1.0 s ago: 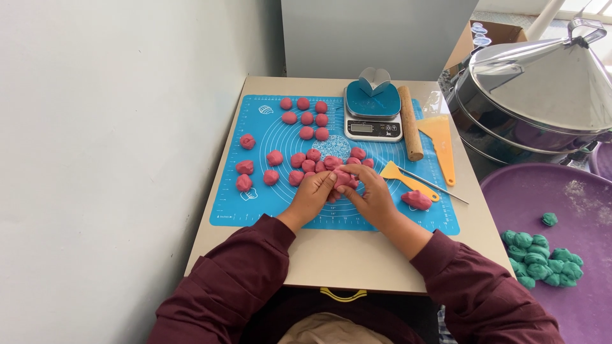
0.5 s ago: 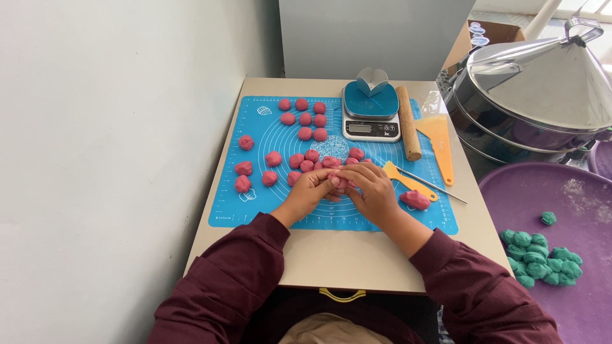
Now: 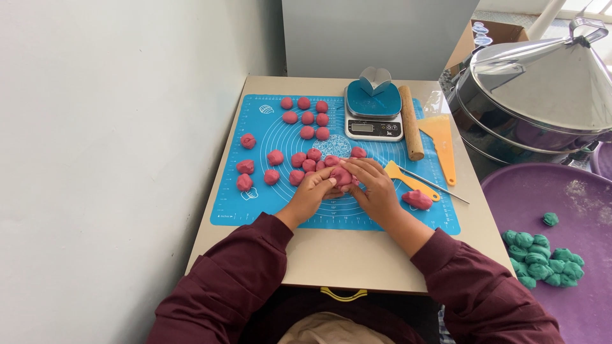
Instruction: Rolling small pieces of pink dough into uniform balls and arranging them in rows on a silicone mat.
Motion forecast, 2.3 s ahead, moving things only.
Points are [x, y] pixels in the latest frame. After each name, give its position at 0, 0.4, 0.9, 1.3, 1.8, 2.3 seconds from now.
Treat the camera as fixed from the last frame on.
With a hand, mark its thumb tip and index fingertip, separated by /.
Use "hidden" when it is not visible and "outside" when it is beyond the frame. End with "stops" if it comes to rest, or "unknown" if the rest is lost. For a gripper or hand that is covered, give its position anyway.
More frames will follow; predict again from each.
pink dough piece: [340, 177] [341, 178] [352, 189] [349, 186] [346, 187] [357, 177]
left hand: [338, 179]/[347, 166] [339, 174]/[349, 169] [350, 191]/[352, 201] [343, 182]/[343, 200] [334, 178]/[339, 200] [349, 187]/[354, 168]
right hand: [339, 184]/[341, 164] [334, 195]/[342, 164] [338, 203]/[346, 179] [340, 210]/[342, 171] [341, 190]/[342, 178] [350, 178]/[347, 157]

